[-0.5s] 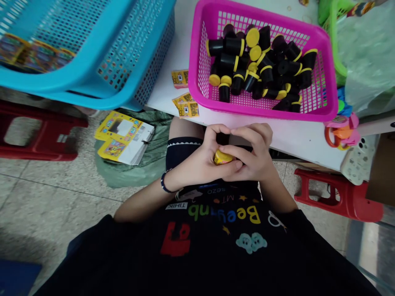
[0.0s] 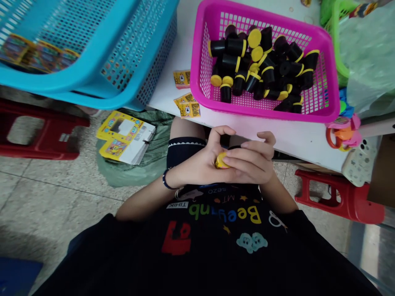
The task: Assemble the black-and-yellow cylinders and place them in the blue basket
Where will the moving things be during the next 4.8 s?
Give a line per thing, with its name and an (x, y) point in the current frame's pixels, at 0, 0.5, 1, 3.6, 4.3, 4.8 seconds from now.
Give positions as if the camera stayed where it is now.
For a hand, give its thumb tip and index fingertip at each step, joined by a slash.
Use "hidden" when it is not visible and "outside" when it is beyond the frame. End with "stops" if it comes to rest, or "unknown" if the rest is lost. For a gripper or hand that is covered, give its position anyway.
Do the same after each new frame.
black cylinder with yellow cap: (222, 160) (222, 159) (212, 150) (2, 30) (66, 59) (70, 58)
left hand: (246, 173)/(233, 136) (237, 188)/(247, 148) (221, 169)/(216, 148) (26, 48)/(23, 29) (82, 40)/(60, 27) unknown
right hand: (223, 172)/(220, 166) (221, 168)/(223, 153) (222, 162)/(232, 135) (235, 161)/(229, 164) (234, 162)/(229, 166) (303, 94)/(294, 88)

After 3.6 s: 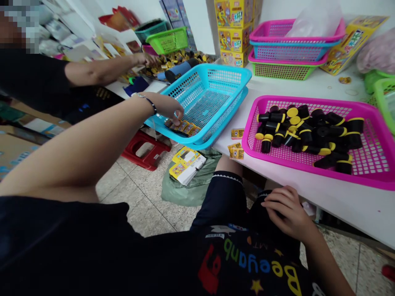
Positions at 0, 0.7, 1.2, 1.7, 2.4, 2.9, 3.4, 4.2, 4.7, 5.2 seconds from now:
black cylinder with yellow cap: (177, 120) (191, 129) (196, 132) stops
black cylinder with yellow cap: hidden hidden hidden (301, 137) (292, 183) (290, 188) (283, 192) (268, 197) (260, 188) (258, 192)
yellow cartoon sticker label: hidden hidden (242, 154) (239, 152) (242, 157) (266, 202) (267, 204) (262, 200) (256, 189) hidden
left hand: (176, 122)/(179, 116) (196, 118)/(191, 115) unknown
right hand: (269, 205)/(262, 206) (268, 205)/(262, 207) (337, 156)/(326, 151) (298, 145)/(295, 134) (284, 188)/(296, 179) (294, 189)/(299, 185) (289, 192)/(293, 192) (265, 204)/(270, 198) (258, 202)/(260, 186) (249, 204)/(251, 194)

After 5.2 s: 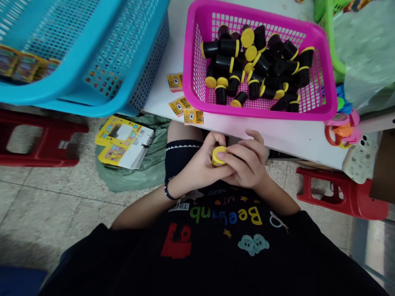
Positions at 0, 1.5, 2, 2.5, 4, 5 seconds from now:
black cylinder with yellow cap: (219, 155) (205, 150) hidden hidden hidden hidden
black cylinder with yellow cap: (239, 99) (239, 99) (239, 99) (239, 99) (242, 137) (243, 147)
yellow cartoon sticker label: (194, 117) (194, 117) (194, 117) (194, 117) (216, 152) (222, 158)
left hand: (233, 165)/(224, 148) (209, 162)/(206, 137) (129, 54)/(99, 50) (114, 10)/outside (224, 158)/(213, 165) (219, 167)/(229, 138)
right hand: (213, 169)/(211, 160) (218, 167)/(222, 169) (237, 161)/(233, 161) (257, 109)/(246, 109) (245, 143)/(244, 122) (249, 150)/(234, 129)

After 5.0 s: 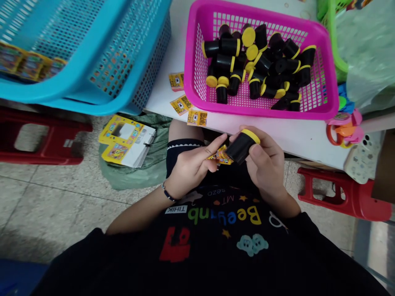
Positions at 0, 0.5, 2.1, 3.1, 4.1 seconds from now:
black cylinder with yellow cap: (243, 146) (235, 144) (210, 153) (216, 163) (215, 153)
left hand: (219, 165)/(229, 137) (217, 173)/(227, 134) (230, 161)/(215, 142) (242, 183)/(232, 139) (226, 168)/(215, 136)
right hand: (249, 148)/(234, 128) (234, 154)/(233, 127) (215, 165)/(201, 150) (218, 173)/(223, 163) (210, 169)/(208, 161)

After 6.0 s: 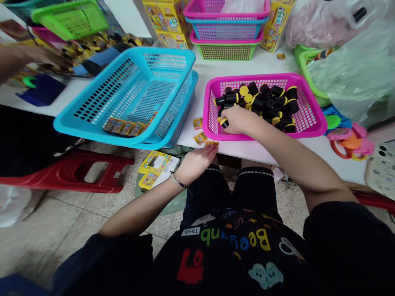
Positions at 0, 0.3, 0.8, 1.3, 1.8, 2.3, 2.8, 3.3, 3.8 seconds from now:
black cylinder with yellow cap: (223, 123) (237, 117) (251, 150) (242, 154) (235, 162) (229, 173) (227, 167) (224, 165) (224, 165)
yellow cartoon sticker label: (212, 146) (214, 145) (212, 161) (228, 167) (225, 169) (224, 179) (220, 169) stops
left hand: (207, 155)/(218, 150) (207, 152)/(215, 151) (214, 160)/(214, 158) (230, 176)/(226, 162) (227, 177)/(222, 163) (229, 183)/(213, 146) (237, 185)/(212, 153) (232, 175)/(208, 146) (236, 176)/(226, 145)
right hand: (222, 125)/(219, 117) (229, 130)/(234, 109) (248, 160)/(256, 146) (247, 153)/(249, 149) (233, 164)/(239, 160) (228, 181)/(229, 174) (227, 172)/(233, 173) (228, 174)/(221, 162) (225, 178)/(221, 161)

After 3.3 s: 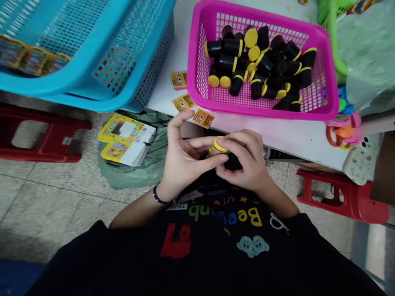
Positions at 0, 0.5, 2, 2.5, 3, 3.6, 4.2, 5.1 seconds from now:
black cylinder with yellow cap: (218, 146) (218, 146) (207, 161) (221, 167) (209, 153) (212, 160) (15, 32) hidden
left hand: (227, 159)/(196, 117) (232, 162)/(220, 119) (237, 174)/(224, 129) (236, 177)/(229, 128) (234, 165)/(221, 117) (229, 168)/(228, 125) (114, 76)/(72, 36) outside
right hand: (220, 157)/(214, 143) (216, 161)/(215, 141) (206, 171)/(200, 170) (219, 163)/(217, 162) (216, 175)/(207, 154) (215, 175)/(204, 154) (218, 158)/(211, 149) (258, 126)/(253, 125)

